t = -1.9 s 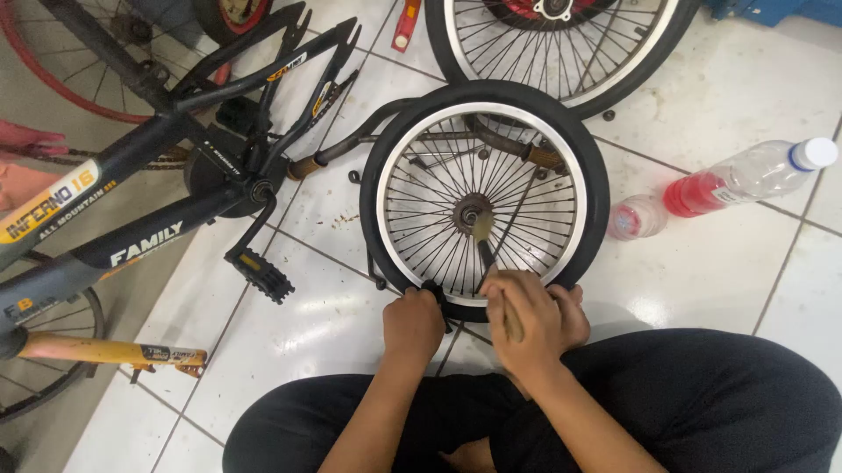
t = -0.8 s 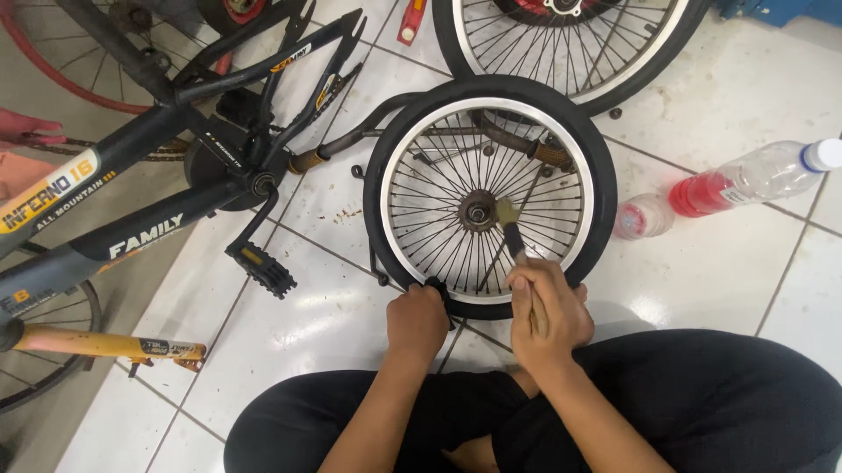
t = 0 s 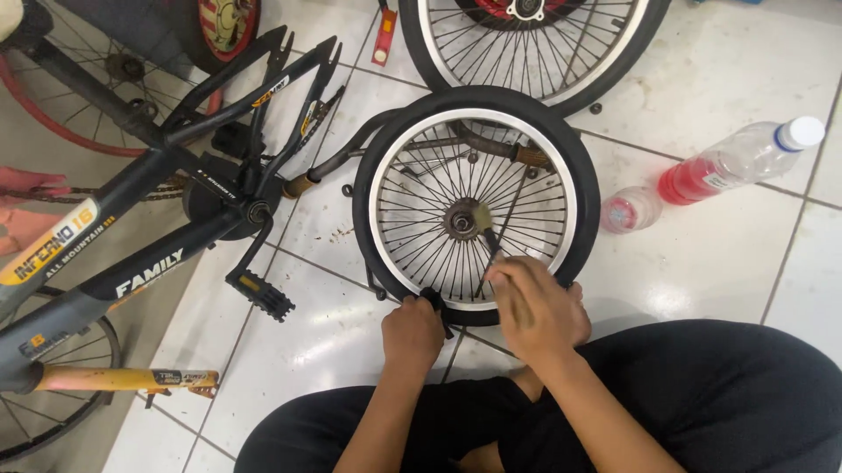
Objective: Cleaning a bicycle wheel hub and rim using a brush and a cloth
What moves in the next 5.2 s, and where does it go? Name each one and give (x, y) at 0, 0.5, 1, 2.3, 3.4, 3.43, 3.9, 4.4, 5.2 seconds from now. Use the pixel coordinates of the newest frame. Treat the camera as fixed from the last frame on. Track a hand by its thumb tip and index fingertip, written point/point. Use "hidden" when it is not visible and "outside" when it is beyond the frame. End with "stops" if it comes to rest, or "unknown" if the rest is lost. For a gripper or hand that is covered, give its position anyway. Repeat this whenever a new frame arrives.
wooden-handled paintbrush: (500, 263) (498, 266) (486, 295) (484, 293) (493, 281) (493, 276) (502, 268) (480, 208) (487, 212)
right hand: (491, 273)/(488, 269) (494, 278)/(485, 280) (481, 297)/(476, 304) (487, 301)/(476, 311) (487, 298)/(482, 303) (485, 291)/(481, 295) (502, 283)/(496, 289) (491, 202)/(477, 221) (498, 211)/(479, 219)

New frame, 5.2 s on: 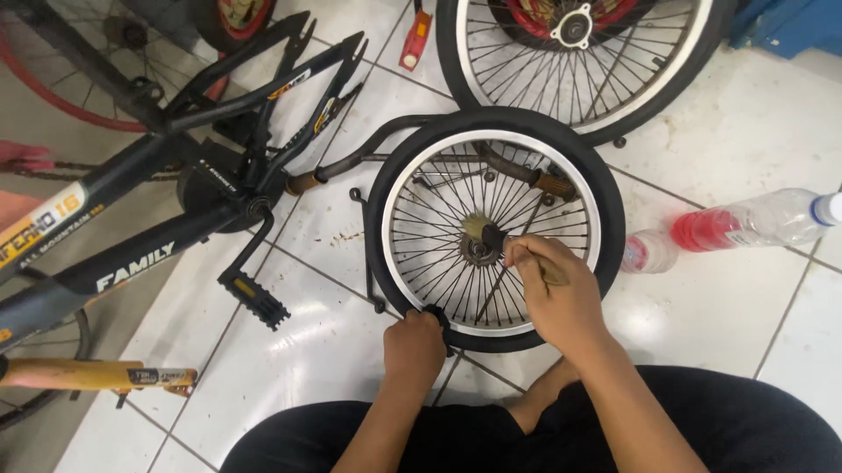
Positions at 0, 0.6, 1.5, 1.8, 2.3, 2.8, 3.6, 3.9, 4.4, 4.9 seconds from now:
wooden-handled paintbrush: (513, 250) (546, 250) (514, 286) (532, 317) (523, 311) (509, 308) (467, 309) (513, 324) (533, 307) (524, 300)
right hand: (525, 250)/(504, 256) (559, 252)/(543, 274) (515, 300)/(506, 306) (537, 325)/(523, 344) (521, 329)/(506, 334) (504, 326)/(502, 324) (464, 332)/(457, 326) (507, 340)/(502, 338) (533, 321)/(518, 329) (519, 308)/(515, 316)

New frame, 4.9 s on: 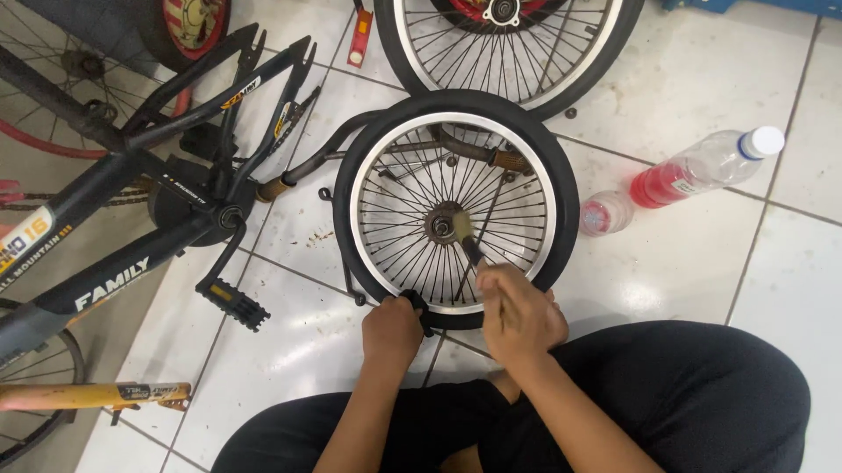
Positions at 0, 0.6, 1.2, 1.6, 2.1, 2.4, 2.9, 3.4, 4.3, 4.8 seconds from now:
wooden-handled paintbrush: (482, 267) (493, 275) (461, 286) (465, 283) (479, 281) (459, 292) (485, 282) (482, 281) (493, 273) (485, 269)
right hand: (477, 274)/(477, 284) (494, 282)/(481, 300) (463, 300)/(461, 314) (467, 309)/(462, 301) (475, 285)/(473, 299) (455, 301)/(454, 305) (485, 290)/(477, 302) (485, 299)/(475, 311) (505, 279)/(485, 296) (488, 277)/(477, 287)

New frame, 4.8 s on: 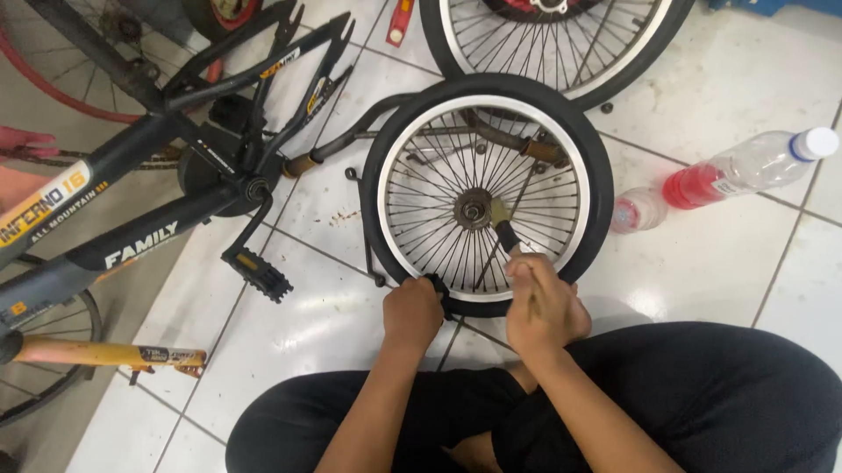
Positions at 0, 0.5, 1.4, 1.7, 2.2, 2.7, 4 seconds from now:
wooden-handled paintbrush: (517, 255) (503, 270) (528, 263) (503, 253) (476, 267) (529, 258) (583, 263)
right hand: (521, 263)/(507, 274) (520, 272)/(506, 277) (527, 267)/(518, 276) (494, 258)/(508, 268) (479, 284)/(477, 292) (530, 267)/(518, 284) (571, 268)/(568, 263)

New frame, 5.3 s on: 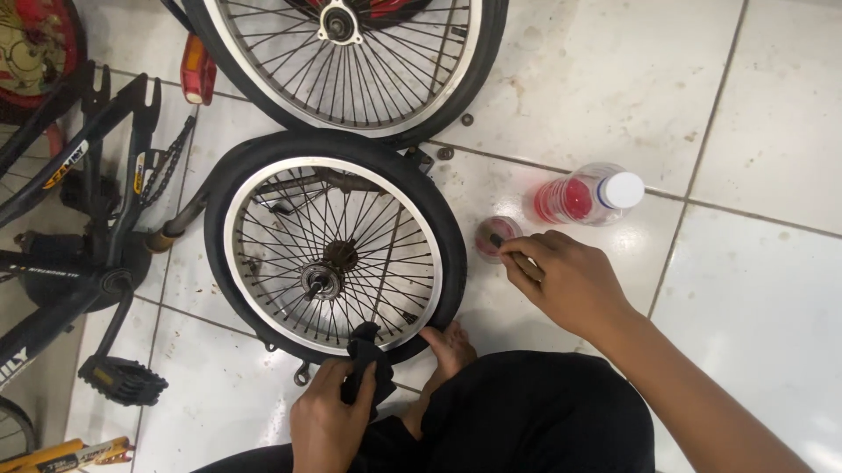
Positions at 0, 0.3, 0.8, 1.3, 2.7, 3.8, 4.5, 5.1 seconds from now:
wooden-handled paintbrush: (518, 258) (534, 264) (539, 266) (541, 268) (488, 304) outside outside outside
black cloth: (367, 365) (360, 372) (360, 376) (363, 375) (360, 376) (301, 464) outside (308, 454)
left hand: (369, 367)/(358, 373) (359, 376)/(346, 381) (359, 380)/(345, 391) (361, 381)/(348, 394) (365, 387)/(350, 386) outside outside (309, 472)/(299, 464)
right hand: (507, 260)/(505, 251) (528, 270)/(528, 263) (540, 268)/(536, 266) (546, 274)/(536, 279) (487, 317)/(492, 319) outside outside outside

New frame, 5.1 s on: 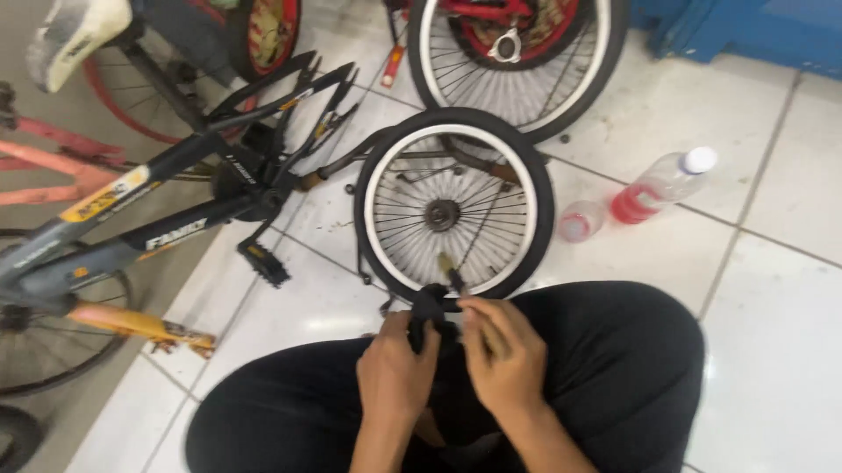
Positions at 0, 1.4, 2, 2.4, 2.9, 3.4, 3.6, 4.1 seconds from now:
wooden-handled paintbrush: (468, 300) (441, 246) (450, 256) (444, 255) (463, 252) (451, 254) (483, 253) (464, 254)
black cloth: (429, 315) (418, 282) stops
left hand: (430, 325)/(416, 326) (408, 291)/(405, 293) stops
right hand: (469, 314)/(462, 308) (439, 245)/(434, 244) (441, 276)/(438, 262) (435, 269)/(433, 259) (463, 258)/(459, 259) (453, 259)/(444, 260) (493, 266)/(479, 264) (465, 258)/(454, 261)

